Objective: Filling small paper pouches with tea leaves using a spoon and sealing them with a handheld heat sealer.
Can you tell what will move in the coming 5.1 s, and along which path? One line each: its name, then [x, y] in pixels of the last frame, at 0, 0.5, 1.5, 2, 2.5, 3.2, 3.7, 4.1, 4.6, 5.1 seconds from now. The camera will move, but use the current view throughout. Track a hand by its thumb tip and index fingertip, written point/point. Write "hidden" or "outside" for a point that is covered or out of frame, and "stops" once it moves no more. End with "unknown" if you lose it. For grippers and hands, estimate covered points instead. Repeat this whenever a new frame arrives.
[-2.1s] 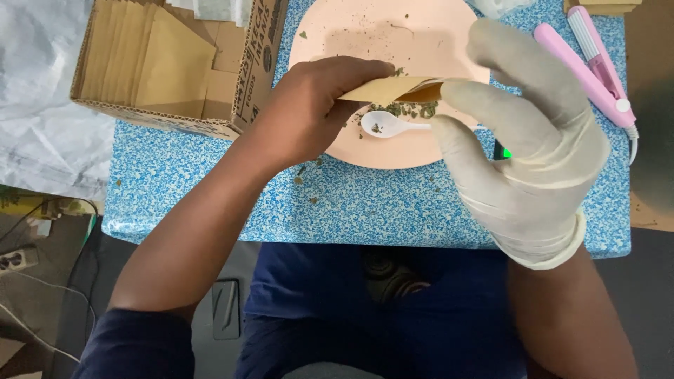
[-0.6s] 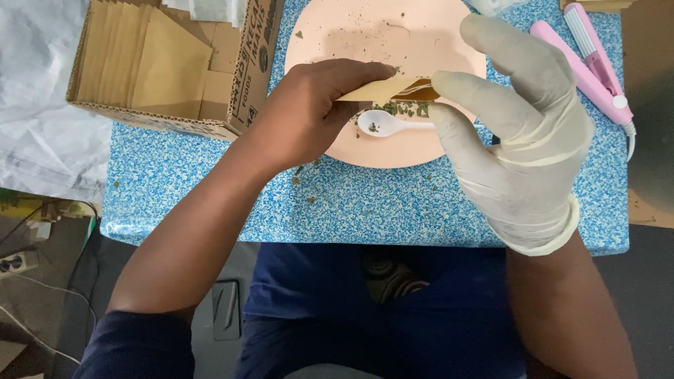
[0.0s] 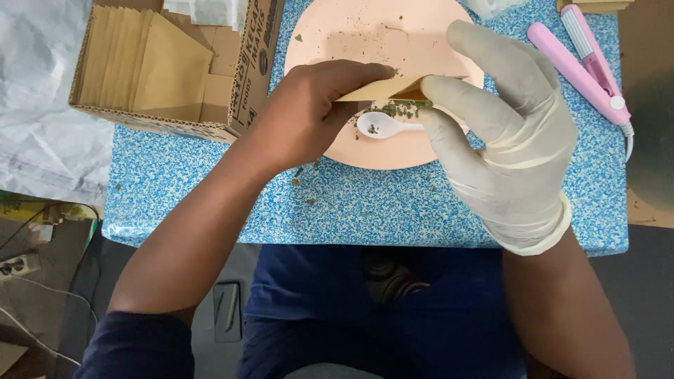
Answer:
brown paper pouch: [394, 89] [397, 96] [399, 109] [402, 108] [391, 80] [393, 97] [401, 89] [408, 85] [389, 68] [383, 83]
left hand: [359, 100]/[384, 68] [353, 99]/[388, 67] [381, 108]/[412, 80] [374, 100]/[416, 84] [352, 84]/[389, 56] [357, 95]/[405, 77] [371, 75]/[404, 73] [363, 74]/[407, 66] [352, 80]/[380, 54] [370, 94]/[372, 69]
right hand: [435, 89]/[429, 85] [415, 116]/[412, 96] [421, 117]/[410, 108] [419, 119]/[414, 105] [475, 77]/[483, 45] [434, 94]/[429, 71] [456, 79]/[438, 64] [479, 67]/[449, 52] [457, 84]/[435, 60] [412, 105]/[410, 113]

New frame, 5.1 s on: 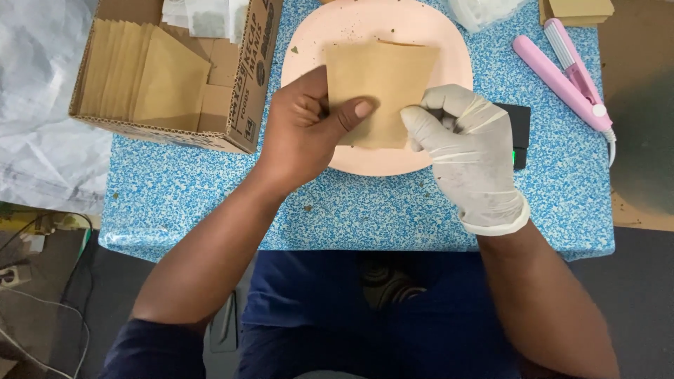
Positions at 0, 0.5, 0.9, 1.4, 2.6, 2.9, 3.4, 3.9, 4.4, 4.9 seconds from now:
brown paper pouch: [379, 93] [364, 82] [361, 87] [356, 97] [364, 123] [366, 125] [365, 123] [366, 122] [365, 120] [369, 112]
pink handheld heat sealer: [568, 78] [568, 78] [563, 68] [564, 70] [398, 88] [388, 92] [389, 89] [391, 89] [391, 90] [397, 85]
left hand: [367, 102]/[368, 79] [347, 76]/[336, 94] [346, 79]/[346, 89] [348, 91]/[320, 112] [349, 104]/[350, 112] [350, 102]/[348, 112] [350, 104]/[352, 110] [351, 104]/[355, 107] [350, 104]/[355, 102] [350, 103]/[354, 98]
right hand: [406, 113]/[405, 121] [474, 82]/[471, 59] [566, 94]/[589, 96] [557, 92]/[585, 67] [397, 114]/[406, 96] [391, 113]/[403, 102] [392, 108]/[405, 105] [394, 109]/[406, 103] [392, 108]/[411, 98] [400, 105]/[419, 97]

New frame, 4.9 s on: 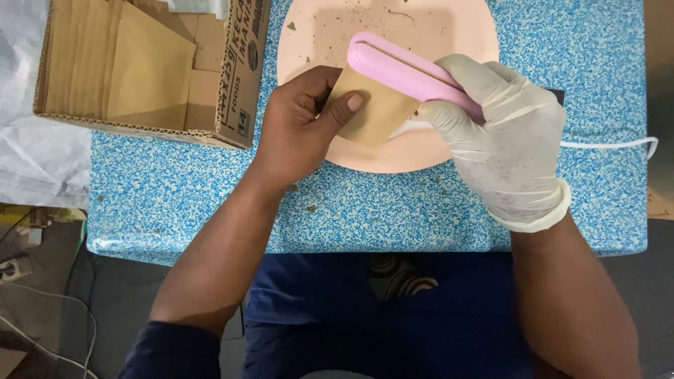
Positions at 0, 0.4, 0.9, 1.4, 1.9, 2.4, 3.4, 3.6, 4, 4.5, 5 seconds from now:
pink handheld heat sealer: [416, 77] [428, 67] stops
right hand: [417, 99]/[438, 87] [430, 90]/[446, 80] [432, 90]/[449, 78] [435, 86]/[450, 81] [434, 87]/[449, 80] stops

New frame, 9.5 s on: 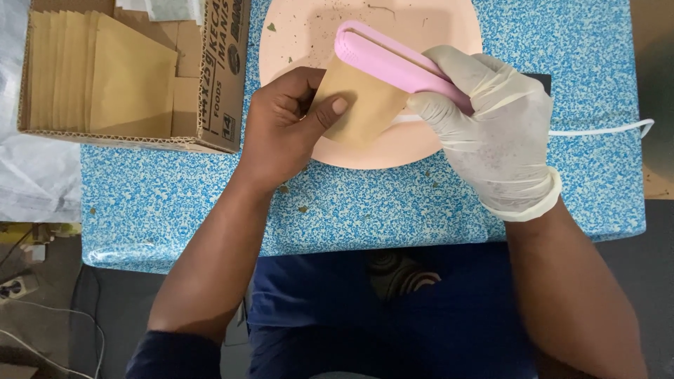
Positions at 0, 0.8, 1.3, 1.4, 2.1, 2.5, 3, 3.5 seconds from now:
brown paper pouch: [364, 94] [365, 94] [367, 88] [368, 86] [364, 84] [362, 84] [362, 82] [374, 68]
pink handheld heat sealer: [404, 66] [411, 62] [568, 23] [594, 20] [641, 32] [619, 43] [649, 54] [649, 54]
left hand: [341, 100]/[343, 88] [341, 101]/[343, 85] [342, 98]/[345, 81] [343, 98]/[345, 82] [341, 93]/[343, 74] [340, 95]/[342, 72] [340, 91]/[340, 72] [346, 83]/[344, 65]
right hand: [406, 92]/[424, 79] [414, 88]/[423, 68] [550, 16]/[561, 12] [574, 7]/outside [606, 55]/[626, 41] [585, 66]/[612, 60] [634, 24]/outside [396, 112]/[392, 85]

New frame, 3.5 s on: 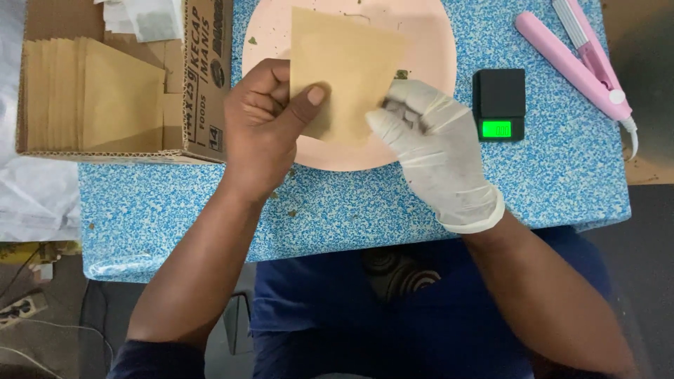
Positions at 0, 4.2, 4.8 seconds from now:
right hand: [368, 115]/[363, 91] [416, 91]/[403, 79] [406, 104]/[394, 87]

